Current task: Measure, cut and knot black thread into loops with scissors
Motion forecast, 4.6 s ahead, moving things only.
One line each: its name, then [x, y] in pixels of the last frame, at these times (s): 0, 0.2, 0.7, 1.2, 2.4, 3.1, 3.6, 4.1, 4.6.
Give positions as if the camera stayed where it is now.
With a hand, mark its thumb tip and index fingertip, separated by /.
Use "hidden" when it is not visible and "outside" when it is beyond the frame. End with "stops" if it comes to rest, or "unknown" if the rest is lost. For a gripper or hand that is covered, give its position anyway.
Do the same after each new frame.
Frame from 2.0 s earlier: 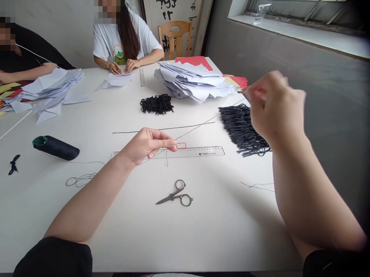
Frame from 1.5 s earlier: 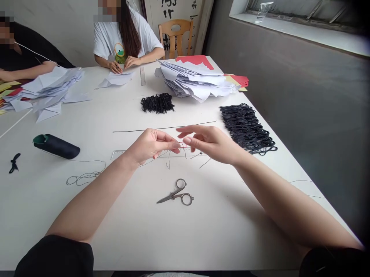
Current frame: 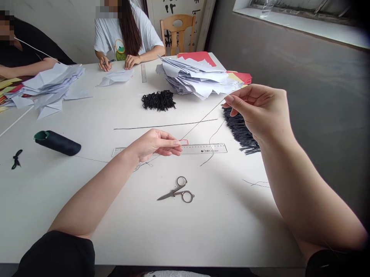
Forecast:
small metal scissors: [177, 192] [177, 192] [177, 192] [177, 192] [171, 157] [175, 154] [175, 154] [173, 165] [179, 181]
thin black thread: [199, 122] [199, 120] [199, 116] [190, 139] [184, 146] [181, 145] [181, 146] [178, 145] [176, 149]
left hand: [183, 142]/[180, 146] [181, 141]/[177, 143] [174, 135]/[173, 137] [172, 136]/[171, 137] [174, 137]/[173, 139] [172, 134]/[174, 138] [172, 135]/[174, 139] [172, 135]/[173, 138] [178, 142]/[177, 146]
right hand: [225, 99]/[226, 102] [226, 98]/[228, 102] [228, 98]/[229, 102] [211, 128]/[209, 125] [174, 168]/[176, 165] [171, 164]/[185, 163] [170, 163]/[185, 163] [180, 170]/[179, 167] [181, 161]/[178, 162]

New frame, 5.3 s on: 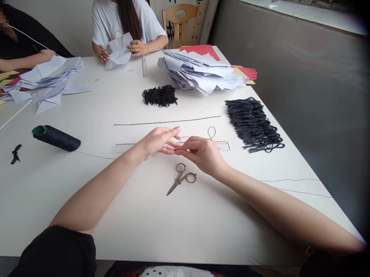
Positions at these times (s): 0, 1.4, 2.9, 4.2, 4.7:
thin black thread: [175, 149] [181, 137] [188, 135] [183, 133] [183, 134]
left hand: [185, 126]/[181, 140] [178, 130]/[174, 135] [189, 130]/[185, 143] [179, 128]/[180, 136] [183, 130]/[183, 137]
right hand: [179, 150]/[176, 152] [185, 133]/[184, 138] [188, 132]/[185, 137] [188, 131]/[189, 137] [187, 131]/[190, 137]

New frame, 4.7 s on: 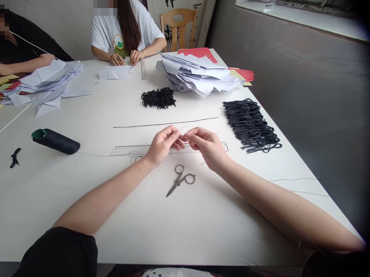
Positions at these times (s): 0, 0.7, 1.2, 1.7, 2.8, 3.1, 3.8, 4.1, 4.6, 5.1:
right hand: [185, 133]/[188, 139] [186, 133]/[190, 138] [186, 132]/[191, 138] [185, 133]/[181, 133] [186, 133]/[184, 137] [186, 134]/[182, 134] [186, 133]/[185, 138] [187, 133]/[187, 139] [197, 125]/[191, 126] [196, 123]/[199, 129]

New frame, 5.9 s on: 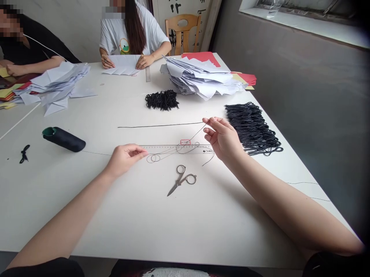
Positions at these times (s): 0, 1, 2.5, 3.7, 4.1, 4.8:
thin black thread: [176, 150] [156, 139] [163, 161] [169, 156] [169, 158] [169, 159]
left hand: [148, 153]/[146, 155] [112, 149]/[106, 152] [143, 153]/[143, 151] [168, 157]/[162, 155] [168, 158]/[164, 156] [168, 160]/[169, 163]
right hand: [208, 117]/[213, 122] [210, 117]/[217, 121] [193, 128]/[198, 133] [169, 157]/[170, 157] [170, 156]/[173, 162] [170, 155]/[174, 160]

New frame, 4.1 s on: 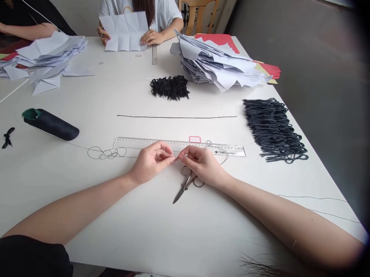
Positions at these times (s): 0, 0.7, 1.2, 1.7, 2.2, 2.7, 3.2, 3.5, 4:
left hand: [176, 158]/[170, 155] [176, 160]/[176, 163] [175, 159]/[174, 164] [174, 160]/[173, 166] [174, 161]/[173, 167] [173, 160]/[174, 163] [171, 160]/[172, 164] [172, 161]/[174, 165] [172, 162]/[172, 167]

